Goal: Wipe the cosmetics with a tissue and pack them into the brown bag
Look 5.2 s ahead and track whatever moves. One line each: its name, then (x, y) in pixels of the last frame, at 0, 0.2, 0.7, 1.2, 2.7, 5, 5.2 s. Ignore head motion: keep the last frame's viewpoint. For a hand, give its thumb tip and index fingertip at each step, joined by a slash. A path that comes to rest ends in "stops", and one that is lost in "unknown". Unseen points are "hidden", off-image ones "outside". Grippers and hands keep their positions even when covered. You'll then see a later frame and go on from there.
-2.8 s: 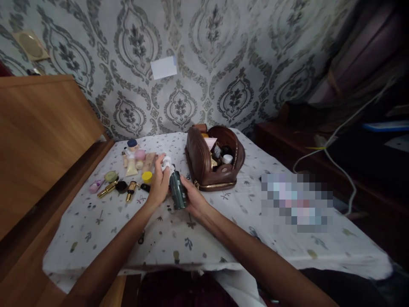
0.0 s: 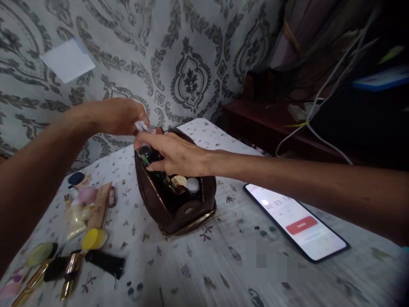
white tissue: (141, 126) (140, 129) (145, 141) (150, 147) (150, 149) hidden hidden
dark green bottle: (151, 162) (151, 163) (152, 170) (155, 175) (157, 173) hidden hidden
left hand: (132, 129)/(144, 131) (133, 133)/(140, 135) (140, 149)/(146, 157) (149, 158)/(151, 165) (148, 161)/(146, 164) outside outside
right hand: (150, 166)/(137, 152) (153, 169)/(139, 156) (154, 178)/(142, 164) (160, 181)/(144, 167) (162, 178)/(154, 172) outside outside/(104, 303)

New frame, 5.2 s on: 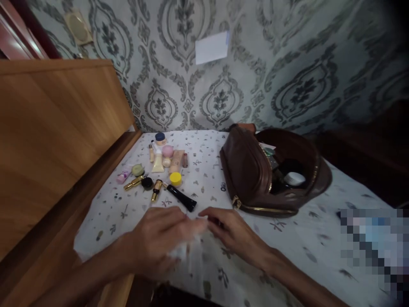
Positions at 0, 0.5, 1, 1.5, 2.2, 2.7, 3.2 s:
left hand: (183, 243)/(208, 223) (126, 157)/(130, 156) (143, 145)/(145, 148) (141, 133)/(143, 136) (160, 149)/(159, 146) (155, 152)/(153, 148) unknown
right hand: (204, 217)/(198, 217) (183, 191)/(180, 186) (184, 192)/(181, 188) (186, 189)/(184, 187) (187, 188)/(184, 188) (189, 188)/(185, 187) (191, 193)/(186, 189)

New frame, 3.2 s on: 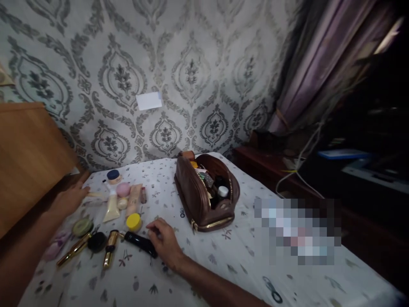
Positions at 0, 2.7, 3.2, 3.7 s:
white tissue: hidden (167, 233) (151, 216) (192, 187)
slim beige tube with silver cap: hidden (188, 252) (175, 256) (267, 181)
right hand: (151, 233)/(145, 231) (161, 226)/(158, 231) (154, 264)/(156, 225) (243, 180)/(239, 176)

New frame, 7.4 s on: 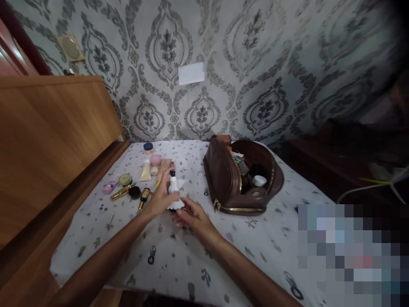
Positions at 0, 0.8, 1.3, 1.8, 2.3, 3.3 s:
white tissue: (176, 202) (162, 206) (163, 203) (173, 216) (168, 204) (175, 224)
slim white tube with black cap: (173, 184) (168, 211) (168, 207) (171, 201) (184, 196) (232, 223)
left hand: (181, 195)/(176, 171) (164, 184)/(169, 184) (161, 179)/(170, 184) (184, 201)/(176, 207) (177, 197)/(172, 193) (190, 218)/(190, 212)
right hand: (175, 208)/(173, 199) (180, 209)/(181, 222) (176, 215)/(183, 224) (184, 204)/(185, 204) (200, 193)/(201, 196) (212, 211)/(213, 212)

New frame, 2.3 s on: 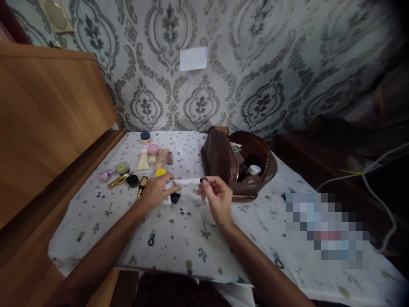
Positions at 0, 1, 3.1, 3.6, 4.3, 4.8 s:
white tissue: (168, 191) (177, 209) (236, 151) (237, 151) (233, 146) (139, 139)
slim white tube with black cap: (189, 182) (202, 198) hidden hidden hidden hidden
left hand: (177, 185)/(172, 181) (191, 203)/(190, 198) (230, 153)/(248, 143) (233, 154)/(249, 143) (236, 145)/(244, 135) (147, 122)/(145, 130)
right hand: (202, 179)/(201, 183) (218, 194)/(217, 196) unknown

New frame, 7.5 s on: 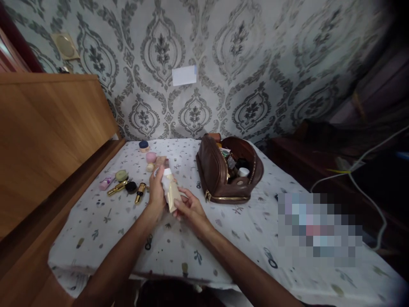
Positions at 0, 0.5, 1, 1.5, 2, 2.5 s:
white tissue: hidden (186, 197) (167, 175) (167, 193) (185, 196) (217, 162)
cream tube with white cap: (171, 191) (180, 183) (175, 193) (176, 182) (199, 190) (296, 148)
left hand: (160, 165)/(168, 170) (189, 182)/(180, 165) (172, 166)/(172, 162) (181, 184)/(179, 184) (204, 203)/(198, 201) (229, 164)/(227, 163)
right hand: (174, 201)/(174, 189) (182, 202)/(183, 188) (174, 201)/(173, 193) (183, 190)/(180, 198) (203, 186)/(198, 180) (306, 153)/(286, 155)

